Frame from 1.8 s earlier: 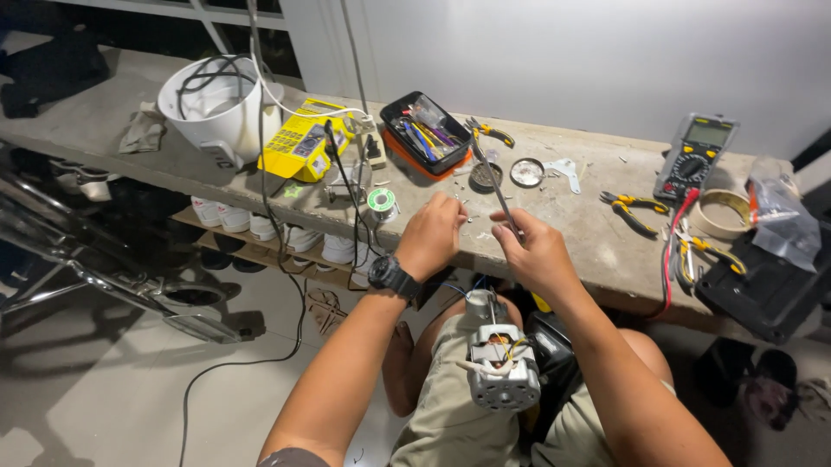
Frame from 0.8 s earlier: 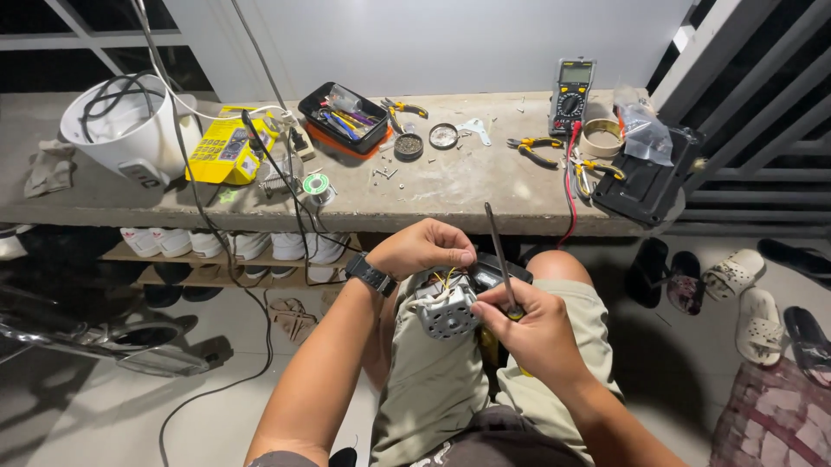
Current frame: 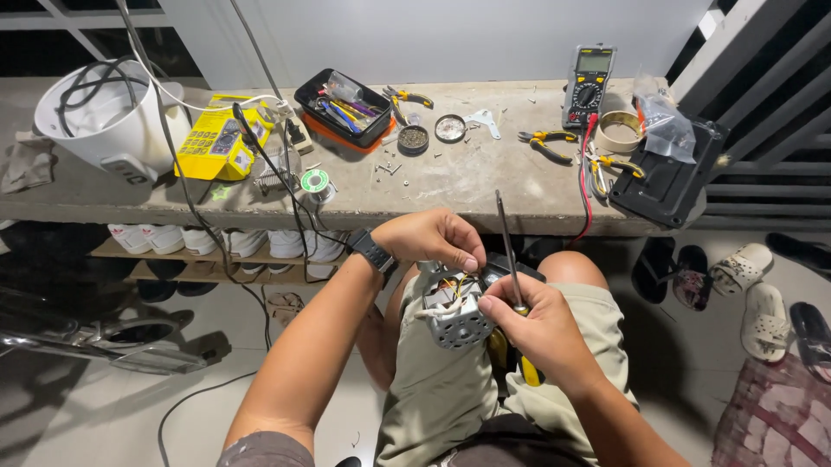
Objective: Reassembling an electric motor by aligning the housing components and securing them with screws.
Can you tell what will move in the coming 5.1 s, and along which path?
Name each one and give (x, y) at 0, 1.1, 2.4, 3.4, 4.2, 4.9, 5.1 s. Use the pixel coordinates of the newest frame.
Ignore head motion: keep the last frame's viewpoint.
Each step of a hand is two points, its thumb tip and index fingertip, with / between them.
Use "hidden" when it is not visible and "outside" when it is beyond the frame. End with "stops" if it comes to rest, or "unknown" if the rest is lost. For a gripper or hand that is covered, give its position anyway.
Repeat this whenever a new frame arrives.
long screwdriver with yellow and black handle: (519, 301) (525, 407) (500, 392) hidden hidden (607, 323) (607, 325)
silver electric motor with copper windings: (456, 309) (452, 312) (453, 304) (539, 323) (605, 298) (604, 312) (607, 319)
black plastic housing: (509, 276) (509, 276) (511, 292) (508, 248) (493, 264) (516, 268) (512, 270)
left hand: (474, 273)/(479, 265) (466, 276)/(476, 275) (469, 253)/(471, 244) (498, 242)/(496, 240) (566, 223)/(561, 221) (564, 311)/(567, 298) (574, 315)/(577, 309)
right hand: (485, 302)/(483, 300) (537, 429)/(508, 367) (437, 337)/(464, 296) (528, 339)/(503, 288) (574, 296)/(550, 282) (581, 318)/(566, 298) (580, 329)/(565, 310)

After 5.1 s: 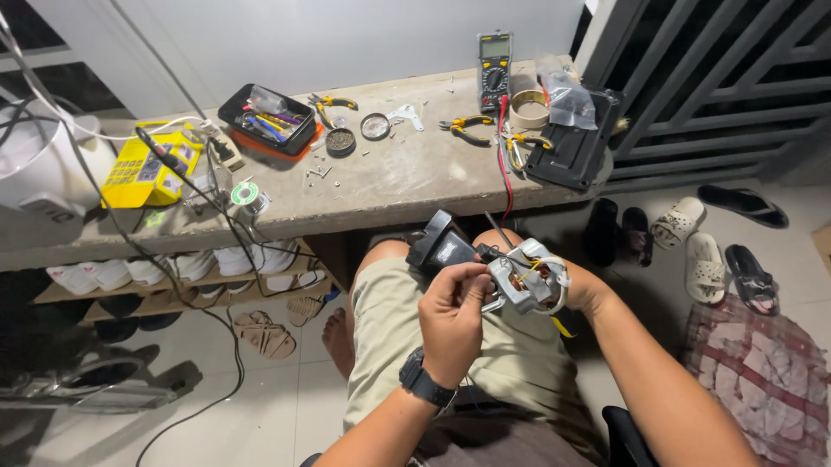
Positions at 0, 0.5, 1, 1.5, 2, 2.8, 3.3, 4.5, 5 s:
long screwdriver with yellow and black handle: (535, 283) (556, 305) (572, 294) (562, 287) (564, 264) (576, 248) (583, 251) (600, 168) (559, 147)
silver electric motor with copper windings: (528, 276) (535, 279) (531, 287) (529, 287) (533, 239) (514, 226) (517, 236) stops
black plastic housing: (441, 246) (444, 245) (444, 250) (445, 242) (427, 233) (416, 256) (419, 261) stops
left hand: (486, 274)/(488, 268) (490, 269)/(488, 259) (486, 275)/(484, 263) (483, 263)/(485, 253) (490, 226)/(492, 217) (472, 225)/(476, 216) (480, 236)/(478, 221) (482, 258)/(481, 244) (478, 255)/(481, 242)
right hand: (511, 291)/(499, 276) (524, 302)/(516, 283) (539, 294)/(518, 274) (542, 335)/(515, 246) (560, 252)/(532, 211) (551, 228)/(539, 210) (548, 252)/(538, 217) (626, 191)/(563, 182) (561, 170)/(543, 180)

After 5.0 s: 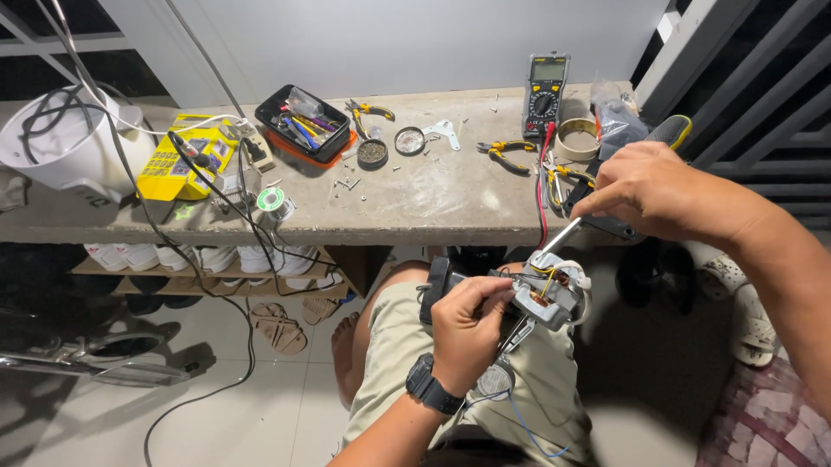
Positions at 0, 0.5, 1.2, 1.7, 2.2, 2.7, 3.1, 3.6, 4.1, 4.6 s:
long screwdriver with yellow and black handle: (608, 188) (612, 188) (611, 196) (605, 198) (606, 198) (609, 203) (611, 203) (612, 198) (613, 207) (607, 199)
silver electric motor with copper windings: (551, 289) (553, 290) (553, 296) (551, 298) (551, 301) (554, 305) (556, 306) (561, 314) (561, 321) (555, 318)
left hand: (505, 296)/(511, 284) (509, 296)/(515, 283) (507, 300)/(512, 288) (508, 300)/(511, 290) (510, 305)/(513, 295) (514, 307)/(517, 298) (513, 311)/(518, 300) (523, 319)/(521, 310) (524, 322)/(521, 313) (519, 315)/(516, 310)
right hand: (606, 213)/(585, 221) (604, 215)/(581, 220) (602, 227)/(579, 233) (596, 225)/(575, 231) (595, 229)/(580, 232) (596, 231)/(583, 234) (603, 231)/(586, 234) (610, 235)/(590, 237) (604, 241)/(591, 242) (592, 234)/(585, 243)

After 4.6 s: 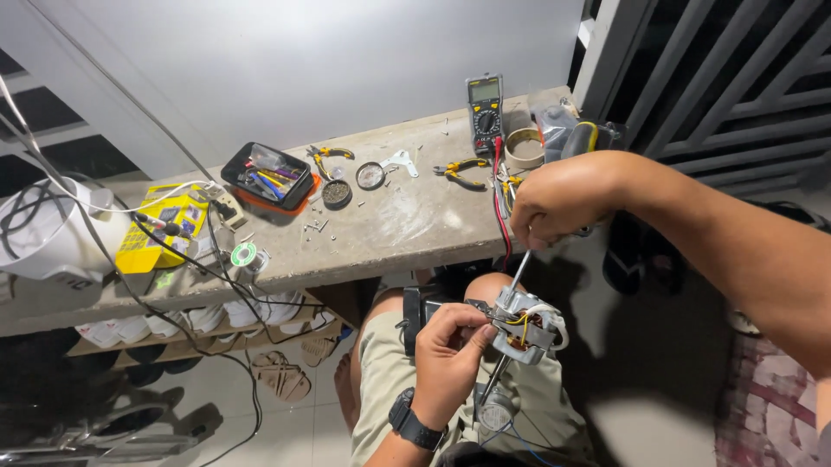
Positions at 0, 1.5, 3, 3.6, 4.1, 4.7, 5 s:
long screwdriver with yellow and black handle: (551, 208) (552, 210) (563, 203) (560, 202) (565, 206) (564, 212) (567, 215)
left hand: (492, 330)/(488, 326) (490, 331)/(491, 328) (490, 336)/(494, 334) (493, 335)/(495, 337) stops
right hand: (544, 242)/(540, 251) (544, 253)/(530, 256) (545, 270)/(536, 261) (549, 275)/(533, 267) (547, 279)/(537, 274) (540, 277)/(542, 282) (551, 282)/(539, 278)

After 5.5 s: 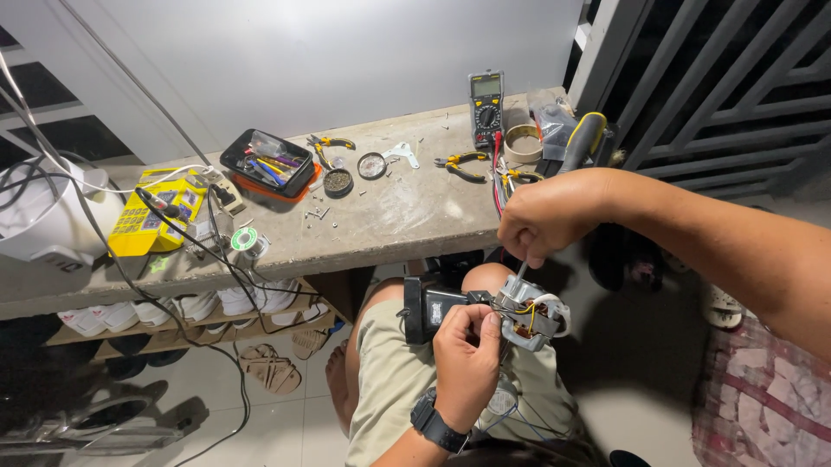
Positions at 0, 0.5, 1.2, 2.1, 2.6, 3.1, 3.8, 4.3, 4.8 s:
long screwdriver with yellow and black handle: (558, 197) (556, 201) (589, 202) (650, 300) (619, 273) (607, 269) (605, 280) (617, 287) (616, 298)
silver electric motor with copper windings: (531, 315) (530, 315) (529, 316) (503, 307) (500, 300) (496, 305) (495, 309) stops
black plastic housing: (430, 309) (430, 309) (420, 308) (413, 283) (403, 277) stops
left hand: (495, 319)/(499, 321) (494, 329)/(497, 321) (523, 349)/(498, 277) (481, 338)/(497, 277) (480, 282)/(484, 278) (480, 283)/(480, 284) (478, 287)/(478, 292) (482, 297)/(479, 299) (483, 297)/(483, 301)
right hand: (543, 263)/(537, 262) (538, 257)/(536, 267) (556, 260)/(548, 266) (556, 303)/(556, 295) (542, 284)/(540, 282) (535, 281)/(535, 285) (537, 292)/(539, 291) (547, 303)/(547, 296) (545, 302)/(544, 303)

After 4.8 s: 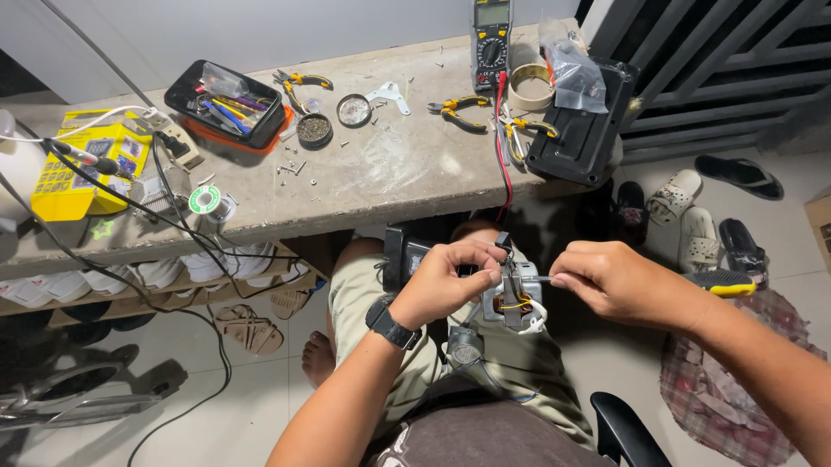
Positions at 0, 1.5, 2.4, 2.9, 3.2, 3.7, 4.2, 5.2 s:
long screwdriver with yellow and black handle: (643, 280) (651, 300) (652, 293) (653, 301) (647, 293) (656, 293) (654, 286) (647, 289)
black plastic housing: (405, 259) (417, 264) stops
left hand: (495, 277)/(494, 281) (501, 319)/(494, 293) (503, 315)/(500, 297) (504, 309)/(504, 289) stops
right hand: (562, 282)/(560, 283) (572, 303)/(563, 299) (580, 295)/(574, 295) (580, 293)/(572, 288) (578, 298)/(580, 292) (582, 297)/(585, 286) (577, 298)/(580, 282) (579, 298)/(584, 292)

